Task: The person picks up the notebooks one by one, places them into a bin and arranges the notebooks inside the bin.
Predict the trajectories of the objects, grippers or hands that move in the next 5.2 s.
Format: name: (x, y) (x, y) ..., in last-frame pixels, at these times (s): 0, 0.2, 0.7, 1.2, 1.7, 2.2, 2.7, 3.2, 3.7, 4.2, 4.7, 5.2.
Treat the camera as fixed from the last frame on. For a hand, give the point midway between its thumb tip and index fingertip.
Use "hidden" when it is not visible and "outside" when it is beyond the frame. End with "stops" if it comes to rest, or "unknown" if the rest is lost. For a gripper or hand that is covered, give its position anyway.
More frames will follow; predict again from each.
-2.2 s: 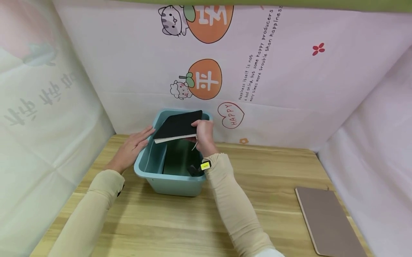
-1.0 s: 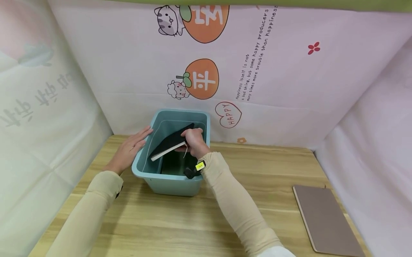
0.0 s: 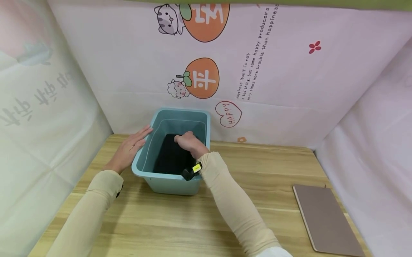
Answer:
right hand: (185, 135) (184, 134) (183, 128) (189, 123) (201, 125) (210, 128) unknown

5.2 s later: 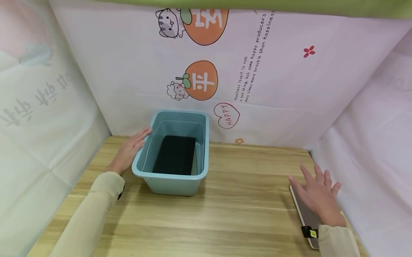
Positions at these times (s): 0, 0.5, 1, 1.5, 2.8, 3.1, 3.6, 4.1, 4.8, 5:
gray-brown notebook: (317, 218) (317, 218) (317, 218) (322, 217) (320, 213) (315, 210) (316, 207) (317, 204) (313, 192) (308, 187)
right hand: (300, 171) (314, 179) (324, 192) (330, 201) (335, 216) (330, 209) (337, 203) (338, 195) (333, 185) (328, 181)

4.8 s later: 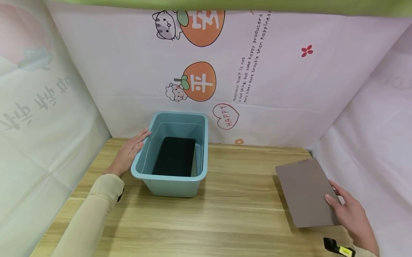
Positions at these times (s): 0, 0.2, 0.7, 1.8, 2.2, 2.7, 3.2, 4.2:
gray-brown notebook: (307, 193) (303, 188) (297, 178) (284, 158) (279, 152) (270, 144) (260, 137) (238, 127)
right hand: (333, 185) (329, 181) (321, 174) (309, 155) (304, 148) (295, 140) (284, 135) (262, 124)

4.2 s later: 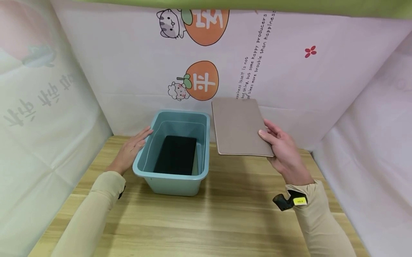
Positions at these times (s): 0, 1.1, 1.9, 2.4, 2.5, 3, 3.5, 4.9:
gray-brown notebook: (241, 127) (220, 122) (204, 123) (195, 124) (194, 124) (188, 124) (183, 125) (177, 133)
right hand: (265, 124) (242, 119) (225, 117) (216, 118) (215, 118) (207, 120) (201, 121) (194, 128)

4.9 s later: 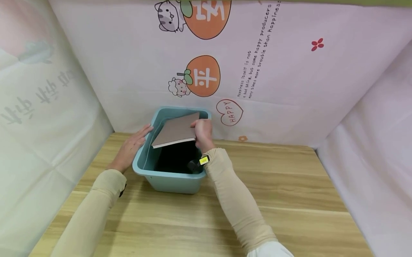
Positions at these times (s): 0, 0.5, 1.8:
gray-brown notebook: (178, 131) (177, 135) (180, 152)
right hand: (195, 125) (195, 128) (188, 136)

